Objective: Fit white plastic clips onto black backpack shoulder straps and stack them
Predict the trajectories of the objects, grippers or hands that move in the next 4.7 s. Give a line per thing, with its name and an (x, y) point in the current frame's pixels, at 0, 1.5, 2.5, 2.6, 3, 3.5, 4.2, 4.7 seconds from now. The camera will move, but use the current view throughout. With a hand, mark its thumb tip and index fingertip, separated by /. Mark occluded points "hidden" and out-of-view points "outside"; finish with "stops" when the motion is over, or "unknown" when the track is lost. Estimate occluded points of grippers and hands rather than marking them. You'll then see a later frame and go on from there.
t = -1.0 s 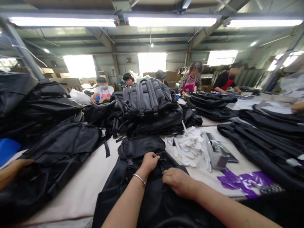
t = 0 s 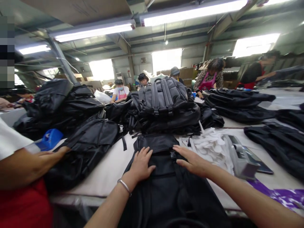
black backpack: (161, 185) (160, 181) (160, 182) (160, 181) (162, 189) (162, 194) (64, 186) (149, 201)
left hand: (155, 166)/(155, 153) (142, 184)/(140, 186) (134, 190)/(131, 195) (135, 182)/(134, 182) (147, 159)/(143, 150) (123, 202)/(120, 198) (78, 127)/(87, 119) (220, 182)/(228, 171)
right hand: (178, 162)/(173, 150) (148, 164)/(143, 150) (153, 150)/(150, 145) (156, 145)/(154, 141) (169, 153)/(169, 143) (190, 171)/(193, 162) (159, 175)/(157, 172) (186, 163)/(178, 161)

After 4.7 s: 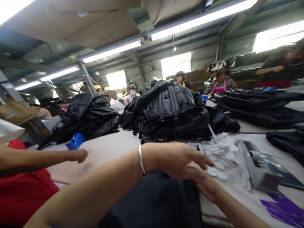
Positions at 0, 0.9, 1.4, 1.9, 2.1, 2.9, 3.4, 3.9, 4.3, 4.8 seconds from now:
black backpack: (154, 199) (161, 188) (160, 195) (158, 196) (165, 192) (168, 189) (170, 179) (166, 176) (166, 173) (160, 176)
left hand: (207, 178)/(219, 170) (132, 170)/(129, 177) (120, 202)/(118, 208) (114, 151)/(118, 153) (126, 133)/(129, 137) outside/(156, 208) (148, 189)/(153, 175) (133, 198)/(141, 184) (130, 181)/(138, 172) (131, 189)/(139, 181)
right hand: (190, 166)/(183, 165) (191, 162)/(192, 158) (201, 190)/(202, 190) unknown

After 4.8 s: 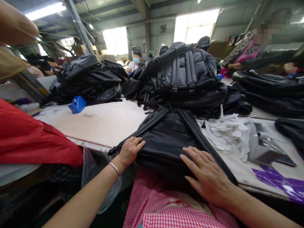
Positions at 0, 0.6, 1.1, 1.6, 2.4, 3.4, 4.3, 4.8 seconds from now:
black backpack: (169, 141) (172, 138) (170, 139) (173, 141) (176, 145) (175, 148) (176, 142) (177, 144)
left hand: (138, 147)/(146, 143) (154, 149)/(161, 139) (154, 150)/(159, 149) (174, 157)/(178, 154) (174, 176)/(182, 169) (156, 170)/(167, 167) (162, 174)/(167, 157) (171, 175)/(179, 160)
right hand: (192, 174)/(181, 159) (157, 177)/(152, 157) (142, 172)/(139, 158) (165, 182)/(160, 165) (201, 181)/(191, 166) (205, 183)/(194, 171) (205, 176)/(192, 166) (220, 172)/(216, 155)

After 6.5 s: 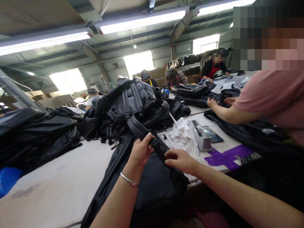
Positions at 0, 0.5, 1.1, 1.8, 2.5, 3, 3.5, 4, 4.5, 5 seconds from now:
black backpack: (145, 177) (147, 178) (146, 180) (139, 182) (143, 181) (141, 180) (141, 180) (141, 179) (143, 177) (144, 179)
left hand: (151, 134)/(153, 139) (155, 138)/(156, 140) (152, 139)/(149, 142) (159, 141)/(157, 146) (154, 142)/(153, 144) (155, 143)/(152, 146) (155, 141)/(155, 144) (158, 143)/(157, 145) (155, 138)/(153, 141) (147, 131)/(145, 133)
right hand: (166, 164)/(165, 161) (165, 160)/(167, 162) (159, 157)/(158, 158) (163, 158)/(162, 160) (161, 156)/(161, 161) (159, 156)/(160, 160) (157, 152)/(156, 149) (152, 141)/(158, 145) (159, 159)/(159, 161) (161, 161)/(166, 168)

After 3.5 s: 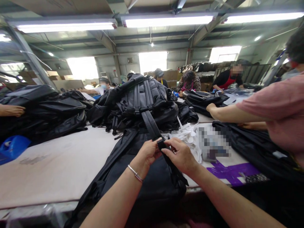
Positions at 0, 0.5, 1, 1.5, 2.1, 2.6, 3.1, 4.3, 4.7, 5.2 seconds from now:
black backpack: (145, 172) (145, 171) (147, 170) (148, 172) (147, 175) (143, 169) (143, 168) (143, 167) (142, 164) (143, 164)
left hand: (163, 139)/(162, 141) (166, 141)/(164, 143) (165, 136)/(162, 138) (158, 127)/(155, 129) (157, 127)/(155, 131) (145, 156)/(150, 159) (154, 179)/(153, 175) (158, 166)/(161, 169) (159, 168)/(159, 170) (150, 169)/(152, 174)
right hand: (165, 150)/(164, 146) (161, 138)/(166, 143) (166, 157)/(164, 158) (167, 159)/(170, 167) (159, 151)/(159, 156) (160, 155)/(156, 156) (158, 158)/(158, 159) (153, 160)/(157, 165) (155, 162)/(159, 168) (194, 152)/(188, 152)

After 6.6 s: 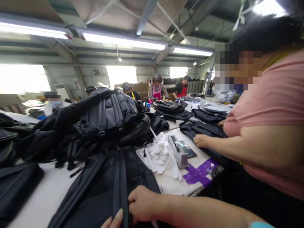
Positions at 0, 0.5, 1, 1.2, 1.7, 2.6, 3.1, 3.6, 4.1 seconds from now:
black backpack: (109, 193) (106, 203) (102, 215) (100, 222) (97, 227) outside outside (96, 227) (95, 218)
white plastic clip: (154, 224) (140, 217) (126, 210) (126, 214) (113, 222) (103, 227) (111, 226) (114, 227) hidden

